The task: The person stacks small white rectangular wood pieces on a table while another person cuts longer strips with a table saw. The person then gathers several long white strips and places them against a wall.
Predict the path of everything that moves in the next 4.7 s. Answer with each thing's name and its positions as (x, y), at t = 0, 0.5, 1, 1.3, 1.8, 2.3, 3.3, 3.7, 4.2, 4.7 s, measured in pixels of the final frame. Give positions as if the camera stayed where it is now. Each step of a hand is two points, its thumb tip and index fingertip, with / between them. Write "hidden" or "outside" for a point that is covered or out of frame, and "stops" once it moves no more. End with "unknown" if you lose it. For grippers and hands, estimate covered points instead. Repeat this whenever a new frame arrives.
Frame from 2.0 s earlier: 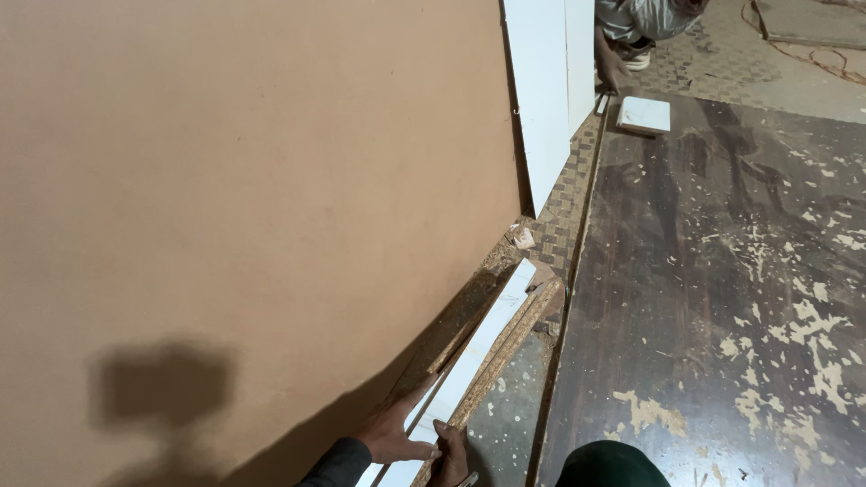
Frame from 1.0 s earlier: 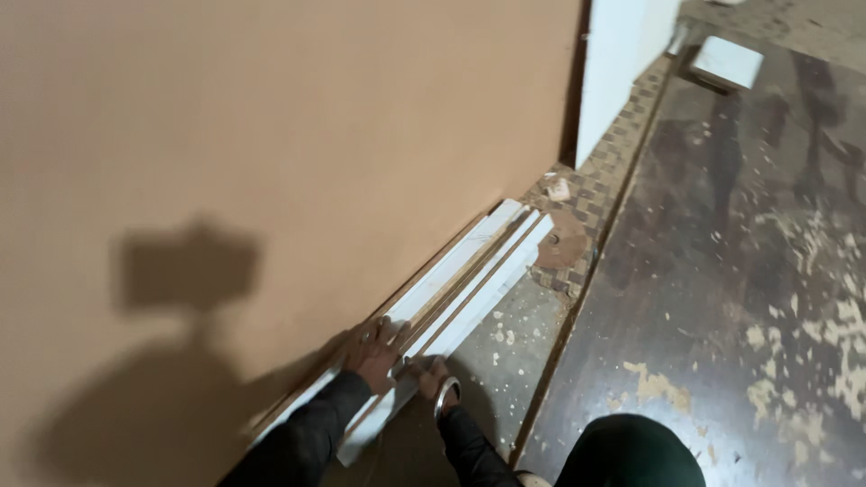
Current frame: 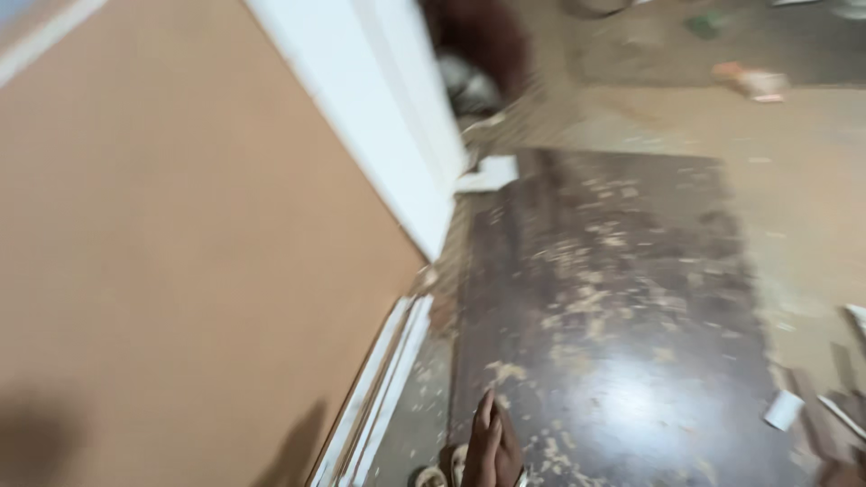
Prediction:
left hand: (499, 403)/(491, 380) outside outside outside outside unknown
right hand: (477, 401)/(486, 380) outside outside outside outside outside outside outside outside outside

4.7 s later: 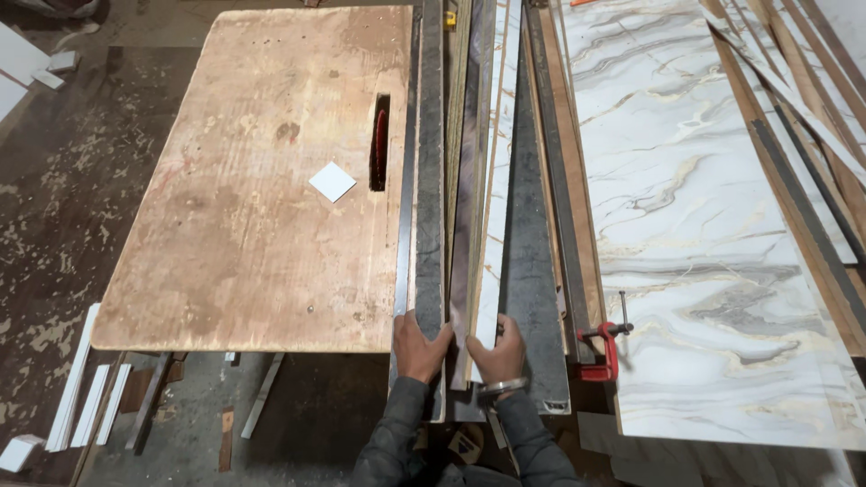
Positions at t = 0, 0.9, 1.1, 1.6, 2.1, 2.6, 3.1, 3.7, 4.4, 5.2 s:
long dark grey laminated strip: (430, 176) (459, 179) (457, 179) (456, 173) (453, 172) (426, 176) (396, 174) (396, 184) stops
left hand: (451, 324)/(416, 309) (463, 316)/(425, 299) (458, 309)/(425, 305) (437, 315)/(429, 323) (430, 324)/(422, 324) (406, 316)/(407, 345) (398, 319)/(381, 320) (458, 304)/(416, 281) (473, 316)/(433, 308) (492, 337)/(418, 309)
right hand: (469, 330)/(490, 311) (465, 334)/(491, 297) (461, 330)/(490, 296) (455, 335)/(485, 301) (456, 338)/(487, 307) (457, 337)/(486, 307) (460, 338)/(487, 306) (453, 329)/(495, 276) (458, 320)/(498, 299) (467, 379)/(470, 332)

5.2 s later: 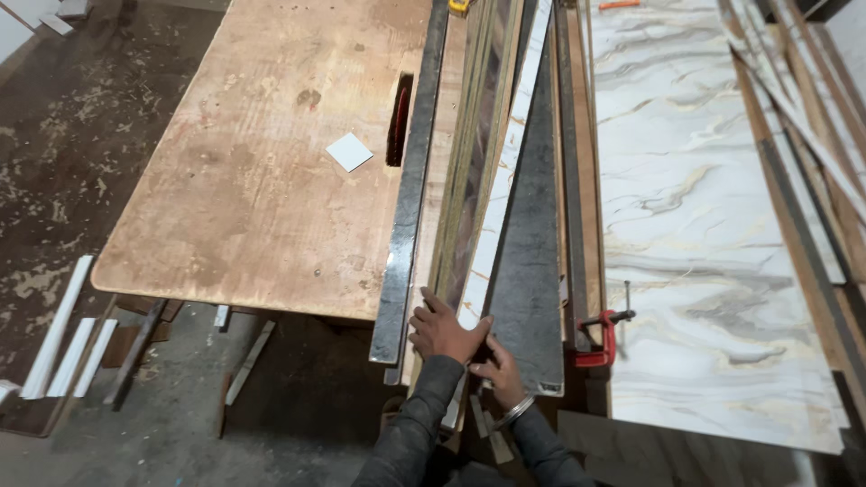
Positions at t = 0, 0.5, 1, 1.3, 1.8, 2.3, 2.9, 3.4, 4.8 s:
bundle of long marble-patterned strips: (487, 156) (459, 193) (432, 270) (410, 287) (327, 345) (178, 323) outside outside outside
left hand: (490, 321)/(420, 287) (422, 367)/(369, 317) (382, 483)/(329, 421) outside/(307, 486) outside outside outside outside outside
right hand: (464, 356)/(470, 313) (431, 387)/(427, 353) (409, 365)/(368, 372) (416, 374)/(362, 357) (323, 432)/(283, 405) (175, 389)/(163, 361) outside outside outside

